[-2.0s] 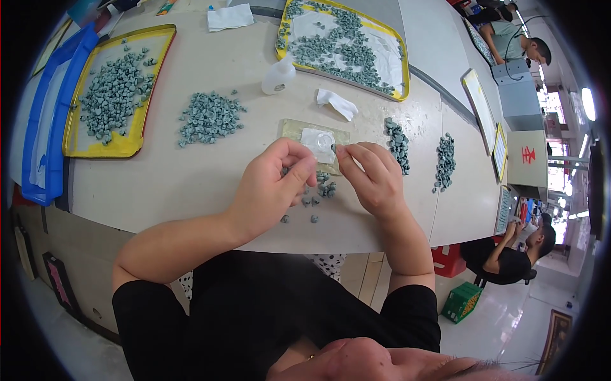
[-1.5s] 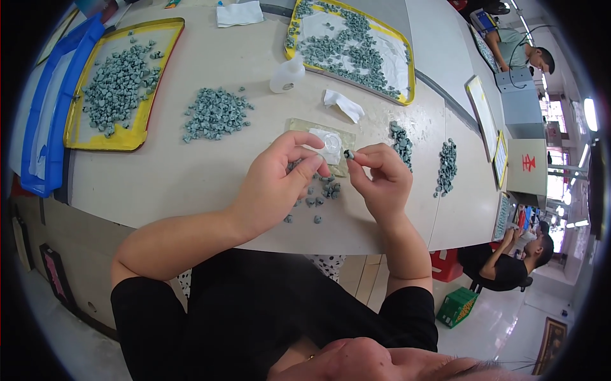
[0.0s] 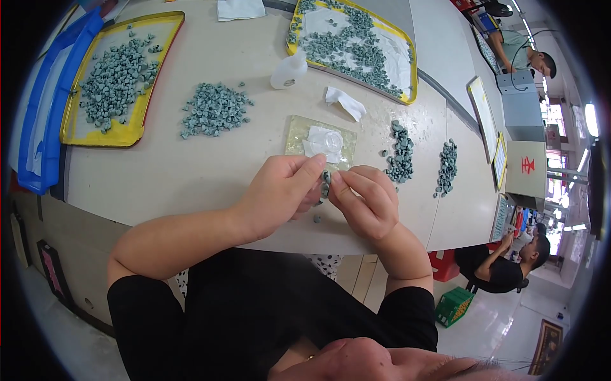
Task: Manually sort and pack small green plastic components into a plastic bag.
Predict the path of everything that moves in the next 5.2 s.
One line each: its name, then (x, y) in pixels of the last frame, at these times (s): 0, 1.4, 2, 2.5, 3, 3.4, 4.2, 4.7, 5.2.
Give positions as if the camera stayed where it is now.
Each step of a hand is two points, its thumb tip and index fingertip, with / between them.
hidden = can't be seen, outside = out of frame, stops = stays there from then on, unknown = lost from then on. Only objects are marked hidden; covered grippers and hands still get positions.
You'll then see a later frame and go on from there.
small dark green plastic component: hidden hidden (354, 174) (336, 174) (349, 160) (358, 150) (360, 153) (346, 166) (333, 171)
left hand: (323, 155)/(305, 188) (334, 172)/(320, 192) (330, 172)/(339, 175) (328, 178)/(327, 195) (322, 182)/(325, 193) (322, 151)/(333, 153) (324, 152)/(329, 157) (329, 150)/(317, 182) (328, 153)/(321, 185)
right hand: (336, 179)/(337, 178) (399, 147)/(399, 139) (355, 178)/(365, 169) (344, 187)/(342, 175) (341, 188)/(340, 182) (371, 173)/(369, 151) (364, 163)/(361, 155) (350, 173)/(355, 167) (335, 188)/(340, 171)

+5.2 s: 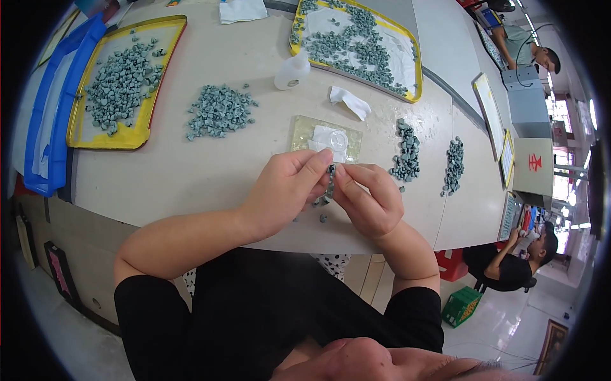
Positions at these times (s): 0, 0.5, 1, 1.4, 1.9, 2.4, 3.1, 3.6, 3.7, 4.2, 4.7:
small dark green plastic component: hidden hidden hidden (394, 153) (336, 167) (348, 144) (345, 151) (331, 162) (329, 163) (319, 164) (316, 164)
handful of green plastic components: hidden hidden hidden (307, 162) (310, 163) (291, 160) hidden hidden hidden hidden hidden
left hand: (327, 150)/(321, 183) (326, 161)/(320, 179) (338, 172)/(326, 196) (316, 166)/(323, 157) (329, 161)/(338, 169) (319, 151)/(328, 154) (311, 150)/(307, 165) (318, 148)/(316, 166) (317, 147)/(314, 167) (312, 150)/(307, 171) (307, 160)/(302, 170)
right hand: (336, 186)/(339, 169) (330, 180)/(334, 172) (403, 158)/(402, 147) (392, 156)/(391, 146) (344, 177)/(343, 164) (357, 156)/(357, 147) (349, 160)/(351, 155) (335, 169)/(338, 165) (335, 171)/(337, 163) (324, 175)/(326, 164) (318, 177)/(318, 165)

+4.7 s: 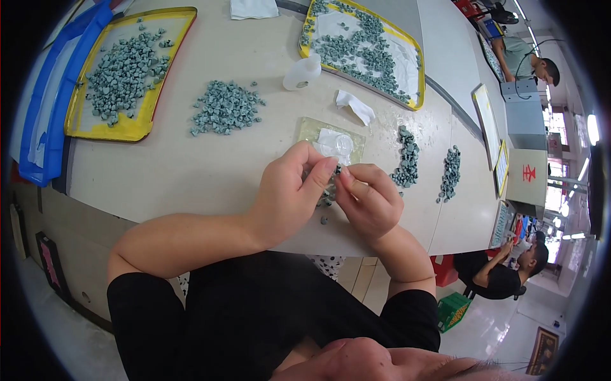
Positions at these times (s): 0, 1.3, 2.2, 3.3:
small dark green plastic component: (338, 170) (375, 177) (370, 172) hidden
left hand: (331, 165)/(324, 174) (364, 188)/(363, 180) (361, 181)/(357, 178) (381, 190)/(371, 199)
right hand: (337, 182)/(342, 171) (373, 183)/(382, 178) (367, 179)/(377, 169) (433, 169)/(430, 162)

